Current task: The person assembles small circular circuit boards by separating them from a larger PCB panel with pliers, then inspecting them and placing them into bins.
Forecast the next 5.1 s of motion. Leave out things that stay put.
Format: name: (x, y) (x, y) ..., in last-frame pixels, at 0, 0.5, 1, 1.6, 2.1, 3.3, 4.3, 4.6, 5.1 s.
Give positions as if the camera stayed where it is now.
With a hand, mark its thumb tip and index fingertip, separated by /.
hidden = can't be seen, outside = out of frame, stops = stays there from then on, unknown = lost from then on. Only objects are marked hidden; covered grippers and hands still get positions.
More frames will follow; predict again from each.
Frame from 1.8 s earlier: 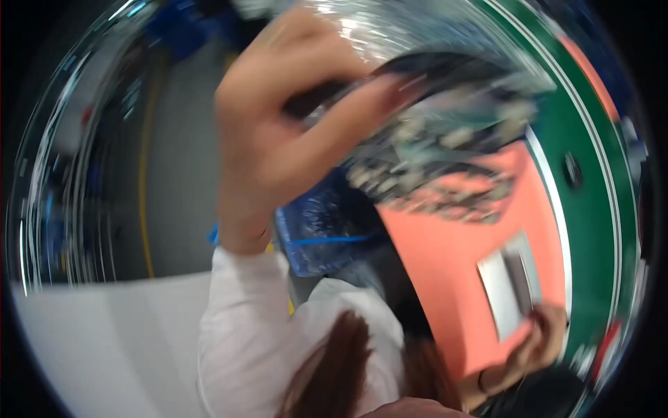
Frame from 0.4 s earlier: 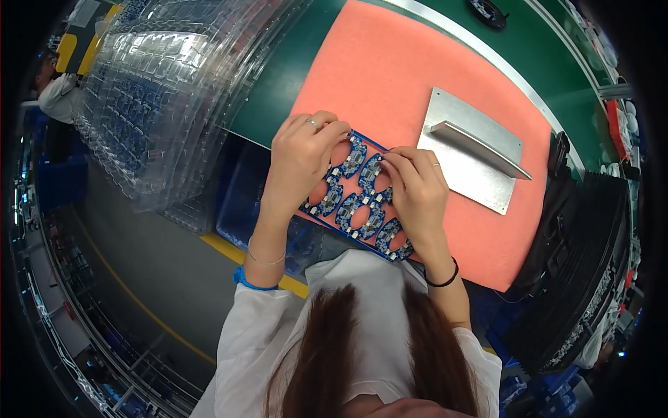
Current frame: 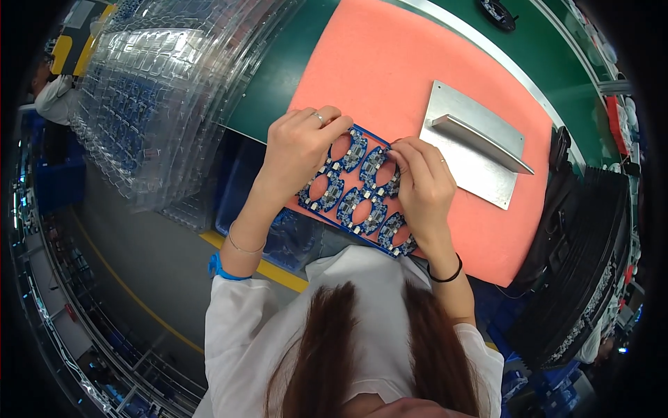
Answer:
blue circuit board panel: (358, 188) (376, 180) (381, 172) (387, 162) (352, 169) (383, 178) (354, 177) (347, 173) (334, 162)
left hand: (333, 131)/(342, 124) (340, 120)/(345, 115) (349, 117)/(348, 112) (312, 114)/(311, 108) (283, 175)/(281, 161) (337, 139)/(332, 138) (301, 171)/(302, 160) (295, 162)/(297, 155) (285, 156)/(289, 150)
right hand: (396, 155)/(399, 148) (312, 235)/(305, 219) (363, 146)/(364, 136) (372, 137)/(371, 127) (352, 129)/(336, 114) (421, 168)/(412, 152) (320, 222)/(305, 208) (327, 168)/(322, 153) (310, 155)/(310, 147)

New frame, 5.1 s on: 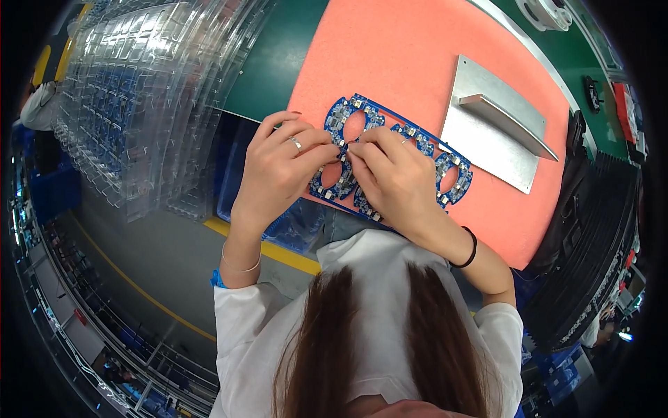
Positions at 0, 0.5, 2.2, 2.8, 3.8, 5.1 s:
blue circuit board panel: (392, 167) (391, 175) (444, 176) (456, 178) (460, 180) (459, 189)
left hand: (323, 158)/(329, 150) (324, 162)/(330, 154) (426, 183)/(434, 175) (438, 185)/(446, 180) (443, 182)/(452, 172) (439, 230)/(447, 222)
right hand: (358, 157)/(359, 147) (330, 227)/(324, 208) (452, 188)/(460, 178) (465, 191)/(473, 185) (502, 181)/(511, 176) (511, 214)/(516, 208)

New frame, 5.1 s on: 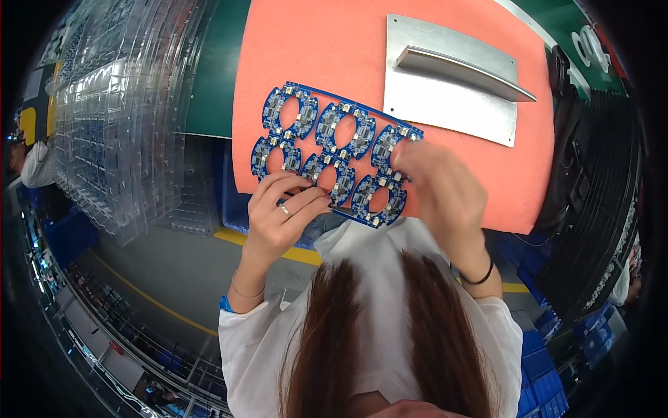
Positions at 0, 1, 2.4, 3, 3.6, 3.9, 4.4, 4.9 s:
blue circuit board panel: (335, 155) (340, 156) (315, 137) (301, 145) (324, 162) (325, 163) (337, 159) (330, 160)
left hand: (321, 207)/(322, 197) (327, 207)/(326, 197) (295, 192)/(292, 177) (240, 227)/(232, 222) (356, 198)/(369, 190) (359, 193)/(366, 186) (374, 189)/(375, 182) (294, 214)/(296, 211)
right hand: (410, 169)/(409, 159) (413, 188)/(410, 173) (366, 233)/(362, 214) (342, 222)/(342, 207) (358, 239)/(363, 232) (359, 237)/(365, 231) (373, 240)/(374, 225) (373, 241)/(372, 232)

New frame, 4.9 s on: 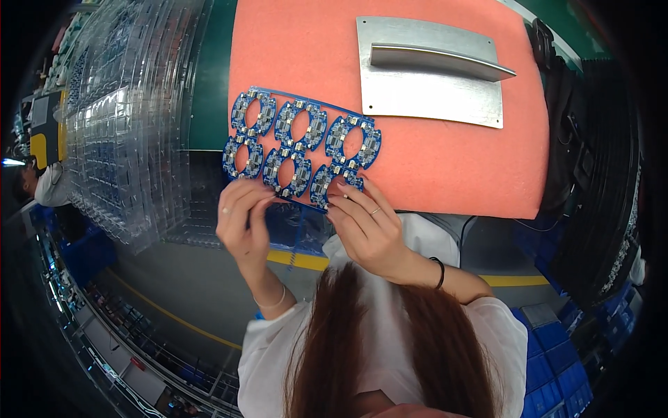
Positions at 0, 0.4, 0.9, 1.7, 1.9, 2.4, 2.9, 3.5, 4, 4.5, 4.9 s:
blue circuit board panel: (296, 147) (303, 144) (276, 151) (245, 153) (224, 148) (220, 141) (223, 138) (209, 160) (221, 159) (222, 162) (217, 165)
left hand: (268, 195)/(267, 192) (289, 219)/(291, 207) (277, 204)/(288, 212) (225, 193)/(231, 194) (186, 174)/(186, 168) (224, 105)/(222, 98) (181, 149)/(177, 145) (184, 131)/(179, 124) (181, 126)/(177, 125) (177, 206)/(172, 193) (176, 183)/(170, 174)
right hand: (341, 219)/(339, 209) (339, 210)/(343, 201) (312, 254)/(301, 246) (255, 116)/(248, 103) (252, 112)/(241, 103) (232, 210)/(217, 200) (238, 144)/(230, 136) (197, 144)/(192, 137) (196, 122)/(192, 115) (191, 124)/(191, 120) (211, 222)/(201, 209)

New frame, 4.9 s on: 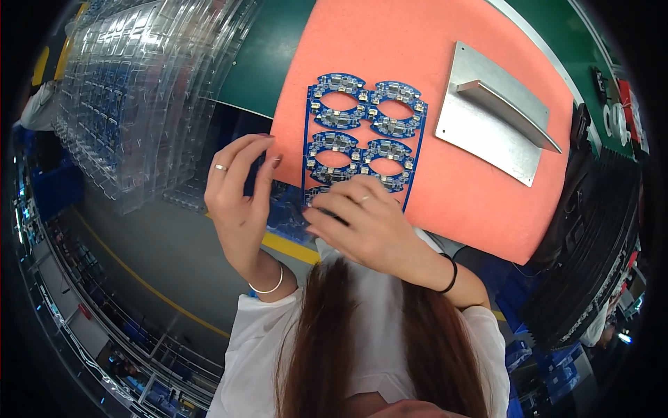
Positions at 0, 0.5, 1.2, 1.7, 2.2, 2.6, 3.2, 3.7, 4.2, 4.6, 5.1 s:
blue circuit board panel: (361, 159) (376, 164) (375, 163) (377, 165) (381, 163) (397, 154) (383, 141) (399, 156) (416, 158) (414, 156) (391, 162)
left hand: (272, 159)/(269, 142) (345, 151)/(343, 147) (320, 166)/(320, 154) (314, 158)/(312, 154) (317, 146)/(320, 130) (366, 106)/(371, 102) (295, 128)/(297, 123) (385, 166)/(389, 151) (412, 162)/(415, 156) (348, 167)/(350, 162) (375, 218)/(379, 204)
right hand: (322, 230)/(319, 211) (403, 191)/(406, 179) (351, 216)/(353, 203) (362, 184)/(358, 171) (383, 193)/(380, 178) (452, 192)/(456, 181) (417, 151)/(419, 140) (410, 192)/(418, 179) (424, 228)/(428, 217) (454, 195)/(464, 185) (410, 222)/(416, 211)

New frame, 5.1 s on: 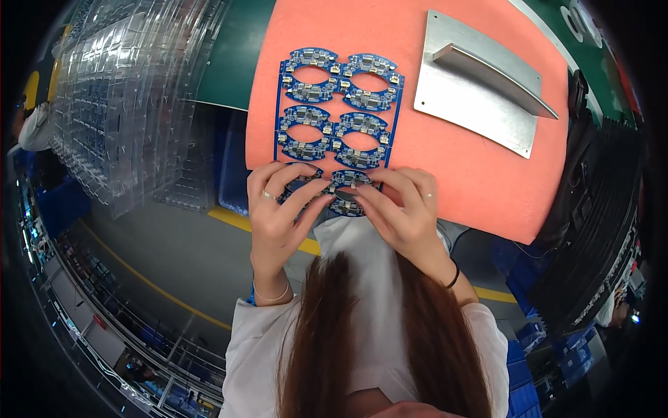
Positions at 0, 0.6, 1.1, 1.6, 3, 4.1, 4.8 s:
blue circuit board panel: (334, 134) (326, 137) (307, 128) (287, 124) (300, 128) (317, 127) (329, 133)
left hand: (325, 199)/(322, 183) (327, 195)/(321, 190) (228, 202)/(220, 198) (256, 193)/(247, 182) (288, 195)/(286, 186) (262, 193)/(271, 194) (268, 201)/(286, 200)
right hand: (368, 200)/(371, 187) (354, 203)/(356, 189) (308, 235)/(308, 216) (273, 184)/(270, 171) (358, 197)/(353, 187) (352, 222)/(349, 211) (361, 245)/(358, 229)

